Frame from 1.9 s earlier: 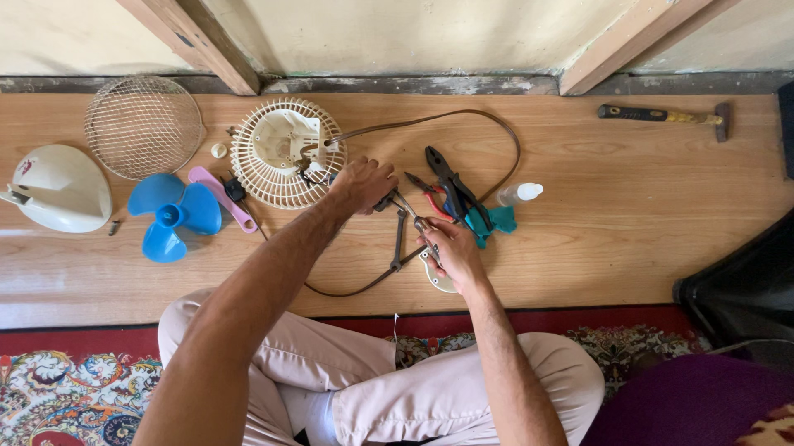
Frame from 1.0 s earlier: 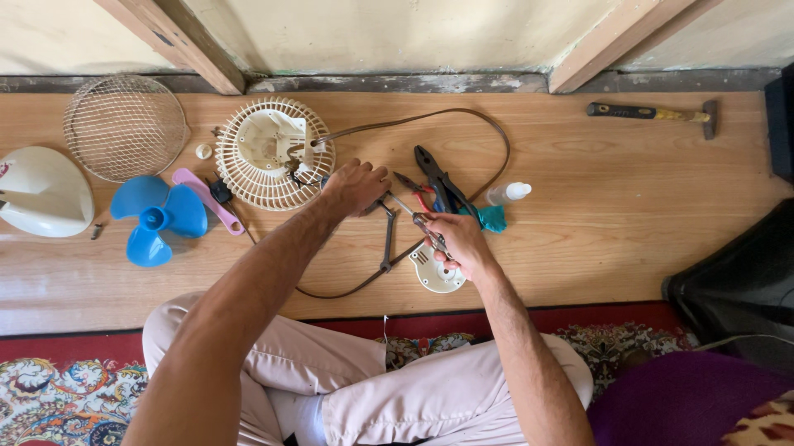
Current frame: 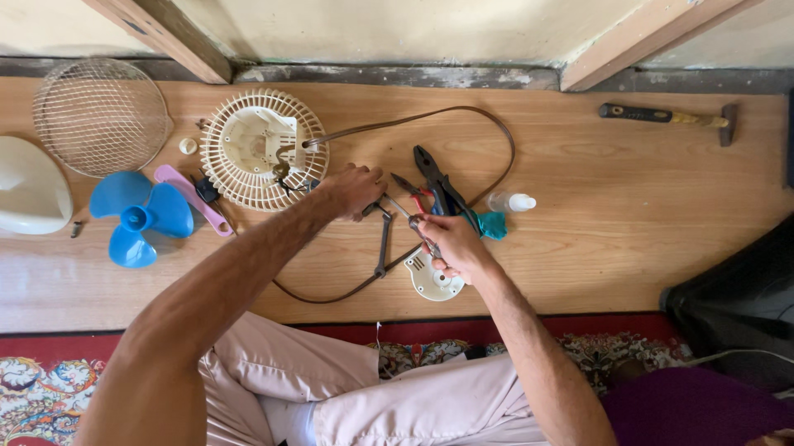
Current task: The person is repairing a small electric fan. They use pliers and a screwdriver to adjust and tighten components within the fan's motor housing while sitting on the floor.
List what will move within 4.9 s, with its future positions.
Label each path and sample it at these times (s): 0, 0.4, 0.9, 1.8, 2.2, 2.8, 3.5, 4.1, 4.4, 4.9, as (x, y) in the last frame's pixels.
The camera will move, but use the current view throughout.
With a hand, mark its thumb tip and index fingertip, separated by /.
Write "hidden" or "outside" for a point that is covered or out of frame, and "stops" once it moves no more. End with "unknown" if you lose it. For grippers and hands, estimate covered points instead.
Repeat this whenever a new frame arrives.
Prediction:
right hand: (421, 226)/(412, 231) (427, 220)/(418, 219) (426, 223)/(421, 219) (431, 219)/(426, 228) (426, 224)/(416, 227) (420, 224)/(414, 224) (426, 221)/(419, 222) (420, 211)/(413, 212) stops

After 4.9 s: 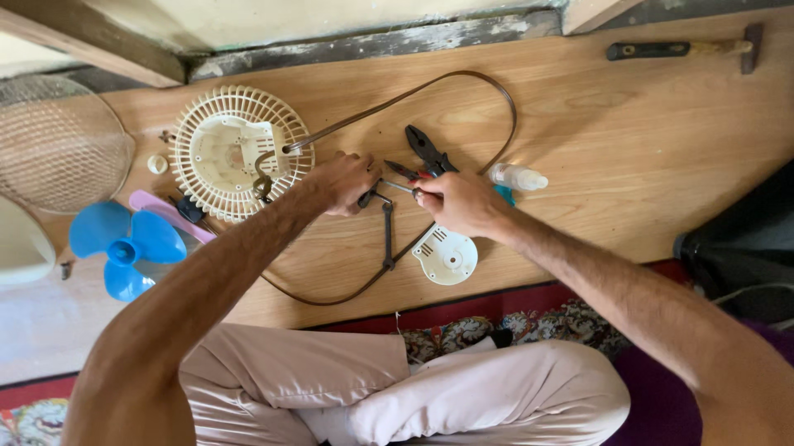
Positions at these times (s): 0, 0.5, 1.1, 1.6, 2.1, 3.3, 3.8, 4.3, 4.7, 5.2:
screwdriver with patterned handle: (417, 193) (417, 190) (431, 199) (415, 187) (394, 184) (328, 190) (328, 190) (328, 190) (328, 190) (356, 194)
small metal fan motor: (365, 195) (366, 184) (368, 186) (359, 185) (358, 186) (277, 245) (265, 252) (297, 241) (337, 194) (324, 198)
left hand: (350, 212)/(368, 176) (355, 204)/(374, 165) (359, 208)/(368, 164) (354, 202)/(366, 153) (357, 210)/(362, 160) (293, 299)/(259, 225) (272, 309)/(243, 225) (311, 277)/(297, 215) (318, 233)/(297, 220) (328, 203)/(322, 190)
right hand: (419, 197)/(414, 190) (441, 211)/(418, 184) (434, 212)/(425, 187) (415, 204)/(419, 184) (393, 208)/(402, 189) (321, 220)/(312, 208) (313, 223)/(304, 218) (323, 213)/(312, 209) (368, 194)/(353, 196) (375, 189)/(384, 170)

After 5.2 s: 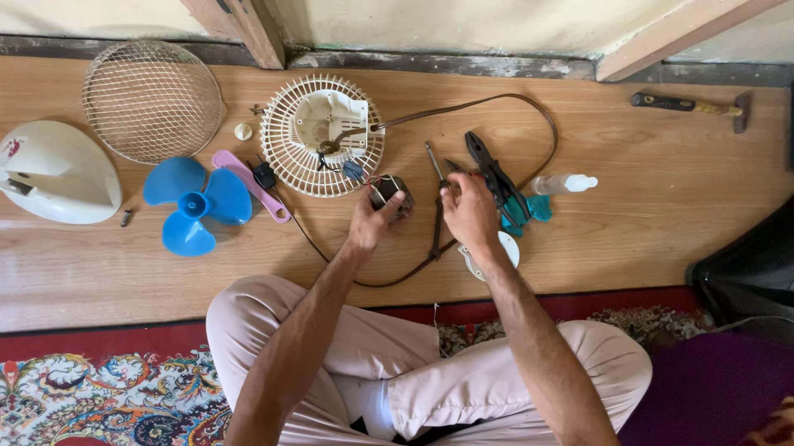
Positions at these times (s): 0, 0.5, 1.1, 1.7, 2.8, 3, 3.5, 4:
screwdriver with patterned handle: (444, 183) (448, 186) (449, 232) (456, 231) (456, 223) (455, 222) stops
right hand: (442, 191)/(451, 176) (446, 204)/(448, 195) (459, 231)/(444, 227) (464, 227)/(461, 239) (451, 221)/(455, 235) (451, 225)/(446, 233) (453, 224)/(445, 227) (453, 228)/(444, 226)

